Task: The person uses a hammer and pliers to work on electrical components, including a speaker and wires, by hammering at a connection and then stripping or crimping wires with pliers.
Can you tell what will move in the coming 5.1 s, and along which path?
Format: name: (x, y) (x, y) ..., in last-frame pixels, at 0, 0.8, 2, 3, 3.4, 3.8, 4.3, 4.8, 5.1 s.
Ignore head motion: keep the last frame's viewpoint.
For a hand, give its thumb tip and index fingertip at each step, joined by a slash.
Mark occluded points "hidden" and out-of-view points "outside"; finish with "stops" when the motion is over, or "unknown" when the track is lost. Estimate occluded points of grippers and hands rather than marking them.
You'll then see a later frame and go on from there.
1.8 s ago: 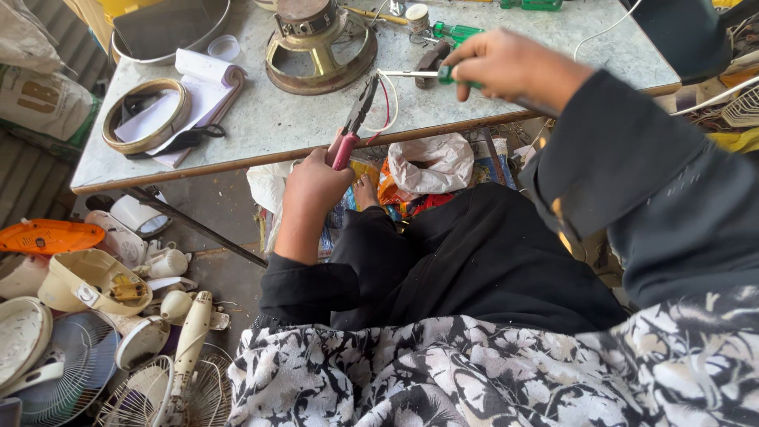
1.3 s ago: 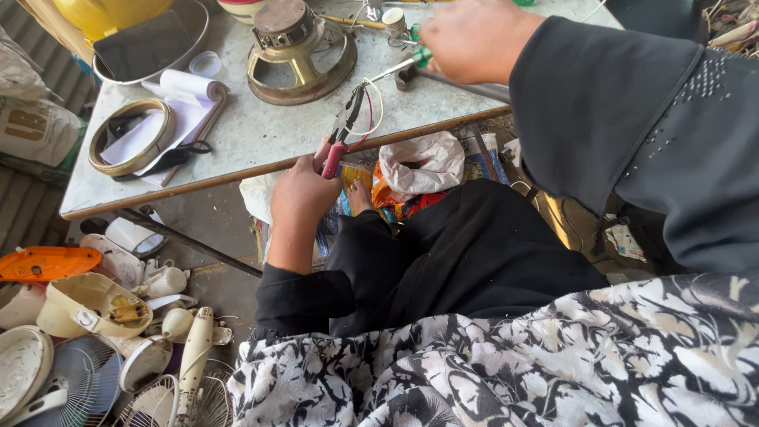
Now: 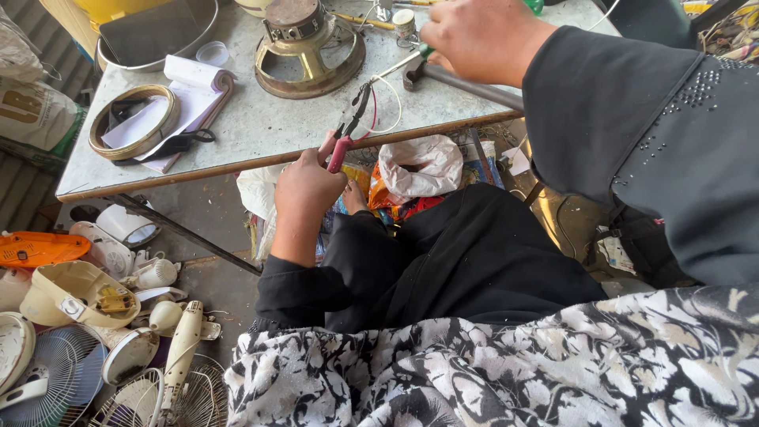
green screwdriver with bare steel shaft: (425, 52) (433, 65) (432, 72) (433, 86) (431, 78) (440, 72) (422, 71) (414, 71) (427, 67)
short white wire: (400, 109) (400, 115) (403, 118) (402, 118) (403, 117) (405, 132) (401, 113) (407, 119) (400, 118)
right hand: (437, 57)/(445, 42) (445, 63)/(458, 50) (453, 70)/(439, 58) (437, 93)/(439, 76) (450, 87)/(443, 69) (443, 76)/(461, 71) (436, 70)/(440, 57) (440, 68)/(438, 62) (434, 77)/(448, 54)

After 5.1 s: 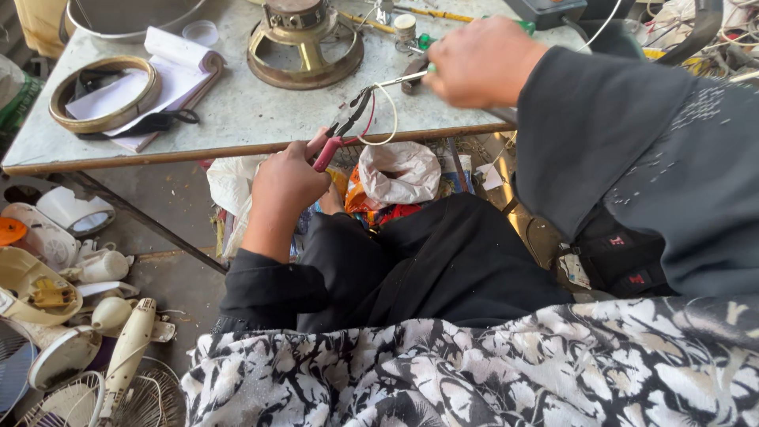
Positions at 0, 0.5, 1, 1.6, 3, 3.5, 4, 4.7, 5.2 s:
pliers with red and pink handles: (338, 133) (337, 131) (336, 124) (328, 121) (323, 125) (321, 133) stops
green screwdriver with bare steel shaft: (429, 71) (430, 68) (424, 65) (433, 57) (463, 72) stops
short white wire: (395, 119) (398, 116) (398, 109) (400, 115) hidden (366, 135) (386, 143) (412, 35) outside
short red wire: (371, 115) (369, 113) (361, 110) (348, 111) (338, 112) (338, 121) (342, 114) (360, 61) (360, 61)
right hand: (435, 82)/(451, 62) (437, 73)/(450, 56) (435, 66)/(445, 53) (448, 57)/(445, 52) (317, 1)/outside (386, 89)/(365, 71) (365, 126)/(350, 122) outside/(378, 24) outside

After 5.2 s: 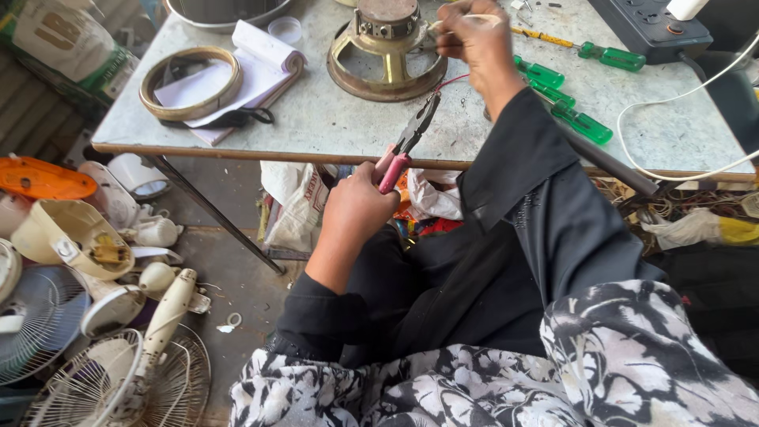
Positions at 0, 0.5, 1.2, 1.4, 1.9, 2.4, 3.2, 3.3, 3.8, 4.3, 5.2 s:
pliers with red and pink handles: (403, 149) (403, 153) (402, 151) (402, 150) (399, 157) (318, 131) (310, 160) (302, 156) (324, 136) (341, 136) (356, 149)
short white wire: (480, 17) (456, 39) (447, 104) (450, 104) stops
left hand: (391, 192)/(376, 181) (394, 194)/(379, 182) (397, 192)/(383, 178) (398, 194)/(382, 178) (400, 202)/(389, 171) (333, 176)/(334, 137) (317, 159)/(322, 122) (313, 157)/(318, 122) (323, 144)/(327, 107) (343, 145)/(329, 107) (375, 171)/(364, 133)
right hand: (445, 10)/(447, 12) (427, 24)/(424, 24) (474, 71)/(461, 51) (453, 94)/(442, 89) (459, 100)/(454, 95) (466, 9)/(462, 7) outside outside outside (470, 11)/(453, 7) (529, 108)/(525, 101)

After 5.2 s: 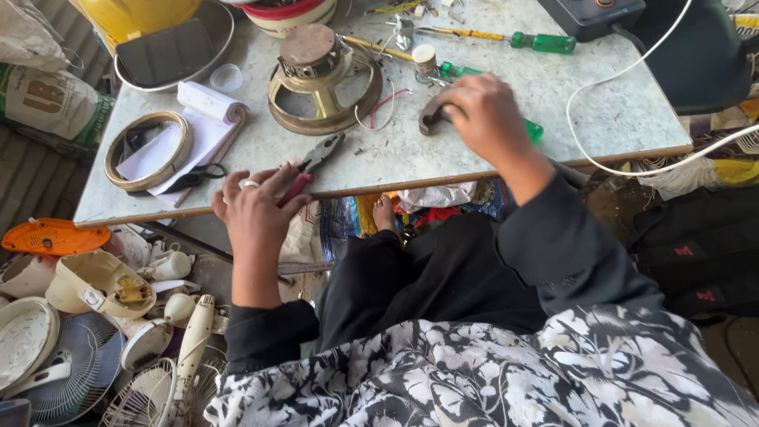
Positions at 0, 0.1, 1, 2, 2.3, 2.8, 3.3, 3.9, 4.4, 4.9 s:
short white wire: (385, 121) (385, 121) (385, 121) (385, 121) (385, 121) (385, 121) (385, 121) (420, 169) (457, 221) (437, 270)
left hand: (311, 200)/(293, 166) (309, 197)/(292, 165) (367, 194)/(359, 170) (329, 51)/(324, 54) (317, 29)/(313, 33) outside (363, 45)/(356, 52) (422, 136)/(419, 135) (451, 232)/(446, 224) (442, 244)/(445, 241)
right hand: (448, 109)/(444, 103) (426, 110)/(419, 111) (388, 121)/(391, 119) (410, 144)/(408, 126) (408, 152)/(404, 134) (407, 173)/(402, 150) (413, 169)/(406, 149) (463, 133)/(469, 106) (472, 197)/(466, 196) (502, 172)/(496, 160)

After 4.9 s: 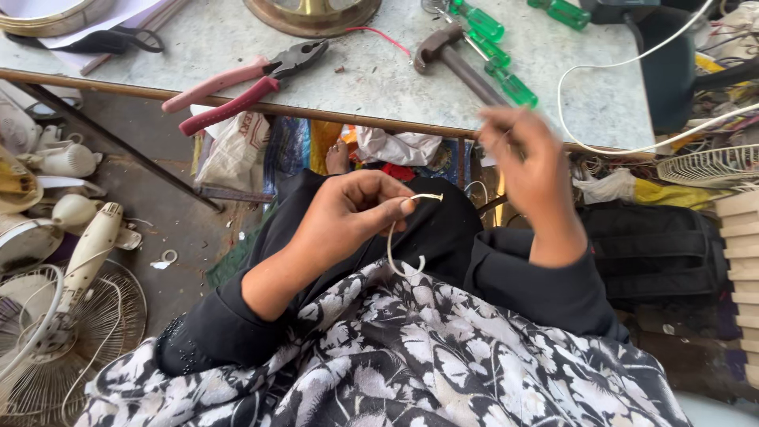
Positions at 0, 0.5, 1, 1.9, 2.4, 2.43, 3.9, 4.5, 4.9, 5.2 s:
pliers with red and pink handles: (261, 77) (261, 77) (261, 77) (372, 129) (436, 130) (442, 128) (422, 159) (422, 176) (422, 180) (441, 170)
short white wire: (391, 231) (369, 207) (247, 112) (310, 219) (339, 265) (342, 265) (308, 150) (297, 139) (285, 142) (325, 165)
left hand: (407, 204)/(411, 202) (361, 185)/(356, 181) (227, 124)/(219, 115) (306, 137)/(317, 137) (326, 184)/(338, 183) (337, 186)/(347, 184) (294, 165)/(281, 163) (288, 163)/(270, 170) (284, 163)/(270, 168) (320, 180)/(303, 175)
right hand: (489, 139)/(486, 125) (436, 95)/(433, 83) (276, 142)/(259, 142) (409, 199)/(386, 201) (474, 221)/(436, 241) (478, 220)/(440, 240) (520, 217)/(374, 218) (409, 254)/(372, 209) (423, 277)/(375, 211) (437, 215)/(390, 193)

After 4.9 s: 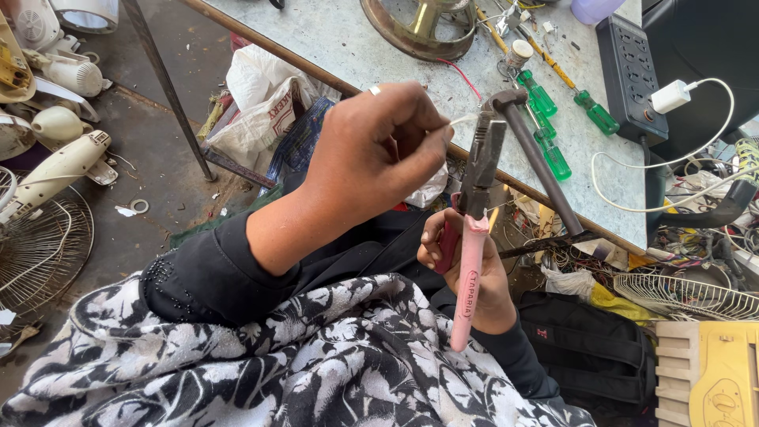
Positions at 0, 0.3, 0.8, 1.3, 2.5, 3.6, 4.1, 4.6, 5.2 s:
pliers with red and pink handles: (474, 208) (484, 207) (480, 205) (479, 170) (501, 135) (540, 146) (533, 145) (538, 138) (528, 141)
short white wire: (458, 121) (472, 152) (469, 157) (472, 128) (500, 35) hidden (411, 81) stops
left hand: (445, 136)/(429, 136) (454, 162)/(442, 153) (453, 171)/(437, 161) (462, 143)/(451, 137) (486, 61)/(483, 57) (457, 126)/(454, 123) (441, 14)/outside (459, 9)/outside (451, 2)/outside
right hand: (473, 280)/(447, 213) (492, 236)/(454, 206) (527, 253)/(451, 207) (482, 234)/(460, 196) (523, 167)/(498, 132) (555, 179)/(531, 166) (543, 176)/(523, 163) (543, 178)/(513, 171) (531, 180)/(503, 181)

